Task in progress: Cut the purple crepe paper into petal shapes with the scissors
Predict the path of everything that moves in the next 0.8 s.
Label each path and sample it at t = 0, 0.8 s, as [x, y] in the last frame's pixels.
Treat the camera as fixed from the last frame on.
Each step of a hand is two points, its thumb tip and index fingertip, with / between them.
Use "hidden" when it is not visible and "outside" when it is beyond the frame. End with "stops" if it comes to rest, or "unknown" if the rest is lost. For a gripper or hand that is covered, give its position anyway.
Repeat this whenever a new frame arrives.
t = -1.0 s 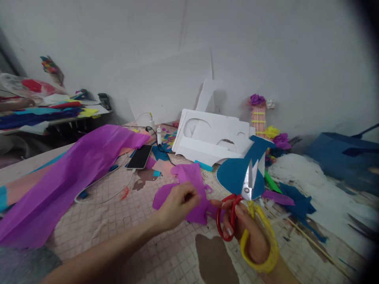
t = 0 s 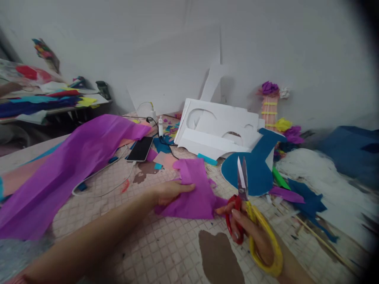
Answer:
left hand: [198, 187]/[199, 191] [190, 180]/[199, 192]

